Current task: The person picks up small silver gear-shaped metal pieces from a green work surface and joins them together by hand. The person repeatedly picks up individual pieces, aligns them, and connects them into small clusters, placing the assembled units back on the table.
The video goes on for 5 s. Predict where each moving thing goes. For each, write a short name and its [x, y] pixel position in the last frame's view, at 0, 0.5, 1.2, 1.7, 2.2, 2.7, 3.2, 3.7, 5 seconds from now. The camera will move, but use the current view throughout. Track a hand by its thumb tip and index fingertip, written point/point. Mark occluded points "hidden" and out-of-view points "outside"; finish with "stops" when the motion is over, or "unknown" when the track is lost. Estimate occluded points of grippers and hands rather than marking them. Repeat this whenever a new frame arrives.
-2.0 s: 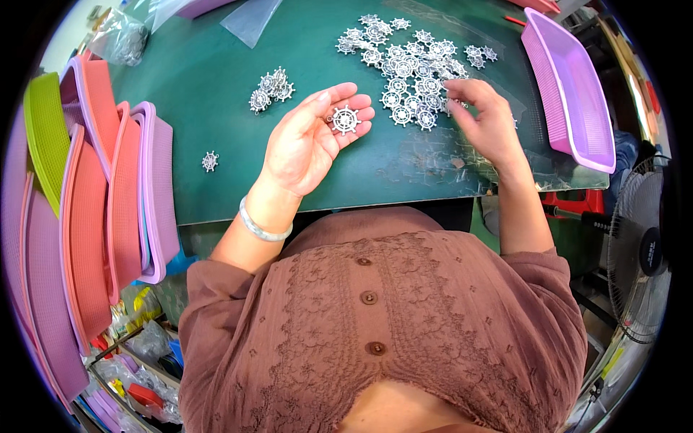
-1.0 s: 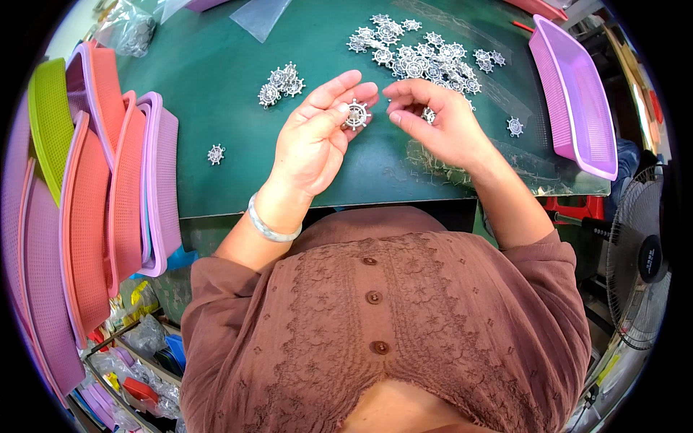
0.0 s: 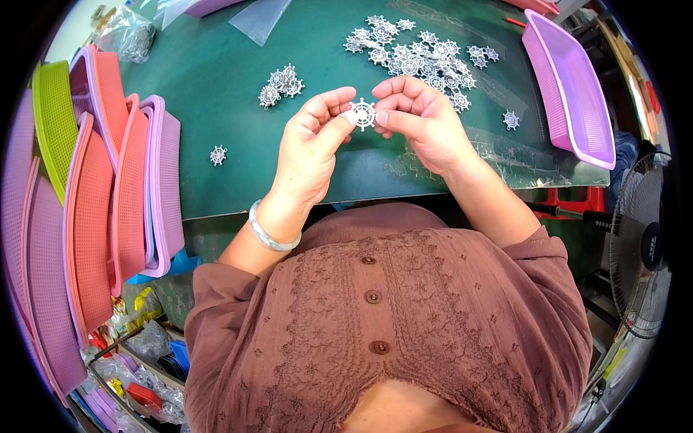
silver ship-wheel charm: [363, 115] [369, 118] [373, 124] [484, 119] [517, 121] [508, 120] stops
small bunch of silver wheel charms: [281, 86] [281, 86] [281, 86] [281, 86] [281, 86] [286, 82] [299, 104] [274, 109] [274, 109]
left hand: [352, 113]/[354, 93] [354, 125]/[361, 107] [357, 128]/[358, 95] [333, 125]/[333, 106] [274, 113]/[255, 87] [304, 95]/[280, 62] [321, 118]/[309, 85] [226, 159]/[212, 144] [235, 151]/[226, 136]
right hand: [381, 114]/[375, 93] [388, 116]/[386, 90] [394, 124]/[391, 94] [496, 124]/[501, 103] [528, 129]/[529, 113] [497, 117]/[498, 102] [392, 103]/[382, 84] [333, 101]/[315, 81] [335, 90]/[326, 80]

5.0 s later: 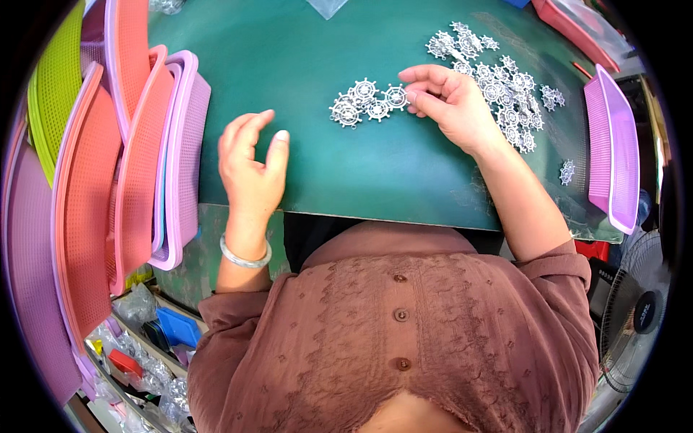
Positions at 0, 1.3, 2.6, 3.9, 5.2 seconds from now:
small bunch of silver wheel charms: [358, 103] [358, 103] [358, 103] [358, 103] [341, 143]
silver ship-wheel charm: [395, 97] [371, 133] [358, 153] [353, 154] hidden
silver ship-wheel charm: [364, 90] [364, 90] [364, 90] [371, 112] hidden
left hand: [280, 136]/[272, 115] [359, 130]/[362, 111] [357, 124]/[369, 121] [351, 118]/[363, 111] [340, 123]/[349, 108]
right hand: [411, 94]/[401, 79] [400, 118]/[390, 85] [395, 128]/[382, 90] [390, 121]/[379, 76] [391, 106]/[384, 59]

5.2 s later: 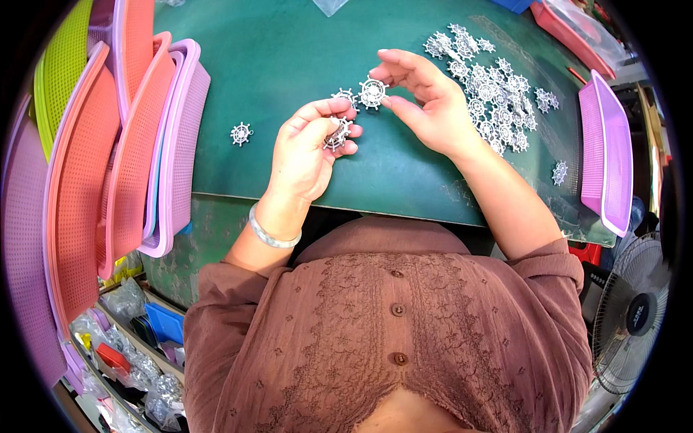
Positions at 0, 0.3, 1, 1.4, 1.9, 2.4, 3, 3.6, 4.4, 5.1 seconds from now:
small bunch of silver wheel charms: [337, 133] [352, 138] [346, 135] [338, 139] [350, 143] [346, 142] [314, 142] [305, 143] [293, 145] [338, 144]
silver ship-wheel charm: [372, 93] [370, 100] [355, 117] hidden hidden hidden hidden hidden hidden hidden
silver ship-wheel charm: hidden hidden [371, 98] [375, 93] [370, 103] [363, 110] hidden hidden hidden hidden
silver ship-wheel charm: hidden hidden hidden hidden hidden hidden [324, 183] [357, 196] hidden hidden
silver ship-wheel charm: hidden hidden [345, 100] [345, 100] [345, 100] [345, 100] [345, 100] [339, 118] [347, 126] [362, 112]
left hand: [336, 116]/[345, 102] [350, 112]/[360, 102] [337, 105]/[349, 111] [323, 99]/[346, 108] [350, 109]/[360, 103] [346, 110]/[354, 110] [309, 113]/[313, 107] [346, 219]/[360, 184] [282, 114]/[300, 117] [344, 109]/[351, 111]
right hand: [387, 100]/[381, 55] [386, 108]/[381, 57] [381, 110]/[372, 76] [382, 107]/[376, 64] [380, 118]/[374, 70] [381, 97]/[371, 91] [369, 121]/[352, 84] [360, 131]/[334, 99] [360, 127]/[341, 109] [377, 101]/[365, 80]

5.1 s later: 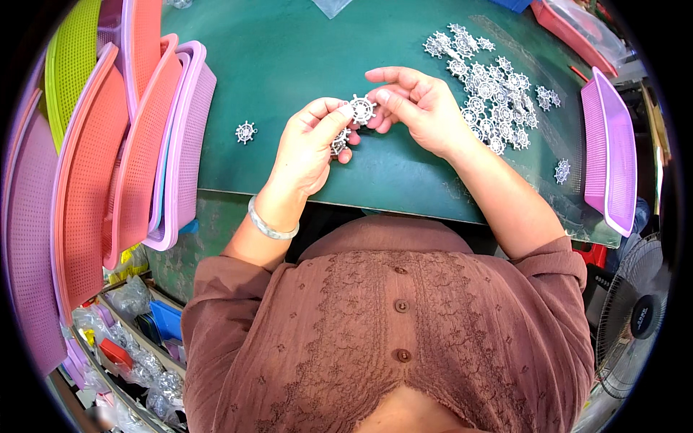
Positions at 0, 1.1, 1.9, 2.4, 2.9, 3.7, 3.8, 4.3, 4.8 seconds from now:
silver ship-wheel charm: hidden hidden [371, 110] [372, 106] [383, 99] [377, 95] stops
left hand: [345, 107]/[352, 110] [343, 113]/[351, 98] [335, 106]/[347, 108] [331, 106]/[346, 105] [331, 106]/[346, 104] [336, 104]/[353, 104] stops
right hand: [378, 99]/[366, 79] [372, 117]/[368, 97] [376, 121]/[362, 88] [378, 117]/[367, 85] [387, 106]/[375, 78] [379, 111]/[368, 85] [380, 110]/[369, 84] unknown

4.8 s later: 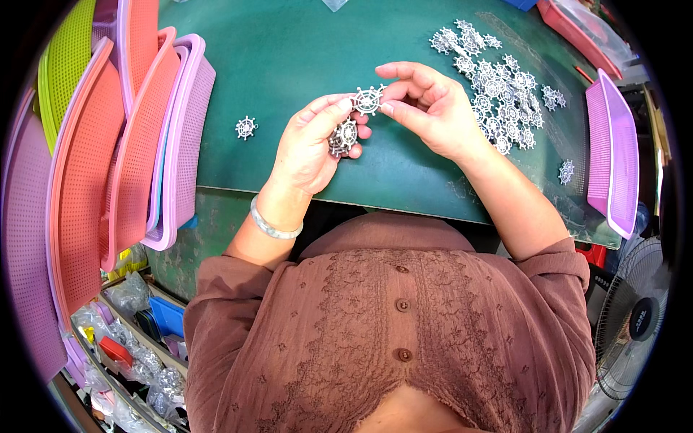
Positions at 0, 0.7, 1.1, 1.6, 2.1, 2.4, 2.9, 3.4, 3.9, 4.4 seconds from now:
small bunch of silver wheel charms: [343, 137] [342, 138] [341, 138] [328, 129] [343, 134] [352, 140] [350, 138] [349, 134] [356, 102] [347, 33]
silver ship-wheel charm: [367, 101] [367, 116] [368, 114] [338, 113] hidden hidden hidden hidden hidden hidden
silver ship-wheel charm: [383, 91] [383, 91] [383, 91] [386, 95] [379, 94] [374, 99] [371, 98] [370, 105] hidden hidden
left hand: [342, 99]/[358, 99] [340, 102]/[360, 97] [340, 101]/[363, 99] [317, 103]/[331, 91] [335, 102]/[355, 96] [352, 102]/[361, 103] [351, 102]/[358, 102] [345, 100]/[363, 93] [349, 86]/[352, 69] [350, 37]/[345, 29]
right hand: [386, 106]/[377, 77] [388, 109]/[376, 75] [389, 107]/[379, 74] [394, 106]/[381, 69] [390, 107]/[382, 57] [385, 115]/[381, 59] [394, 102]/[385, 59] [392, 106]/[378, 64] [388, 108]/[377, 77] [480, 72]/[483, 45]

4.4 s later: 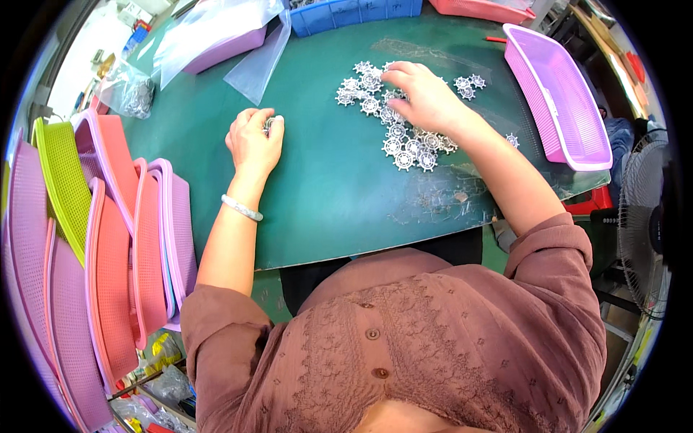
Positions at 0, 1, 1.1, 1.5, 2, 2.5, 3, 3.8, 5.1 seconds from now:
silver ship-wheel charm: hidden [368, 128] [368, 128] [365, 133] [361, 127] [359, 122] [364, 121] [350, 123] [334, 151]
silver ship-wheel charm: hidden hidden hidden [371, 147] [371, 147] [371, 147] [371, 147] [371, 147] [362, 121]
left hand: [277, 122]/[272, 116] [349, 132]/[355, 126] [351, 136]/[355, 132] [348, 138]/[350, 128] [348, 124]/[353, 128] [344, 121]/[351, 121] [346, 121]/[354, 118] [336, 120]/[347, 108] [347, 121]/[353, 120]
right hand: [390, 103]/[383, 76] [383, 123]/[369, 105] [382, 129]/[365, 111] [381, 132]/[363, 111] [377, 119]/[366, 103] [377, 125]/[367, 93] [380, 124]/[370, 89] [385, 139]/[365, 95] [382, 124]/[372, 80]

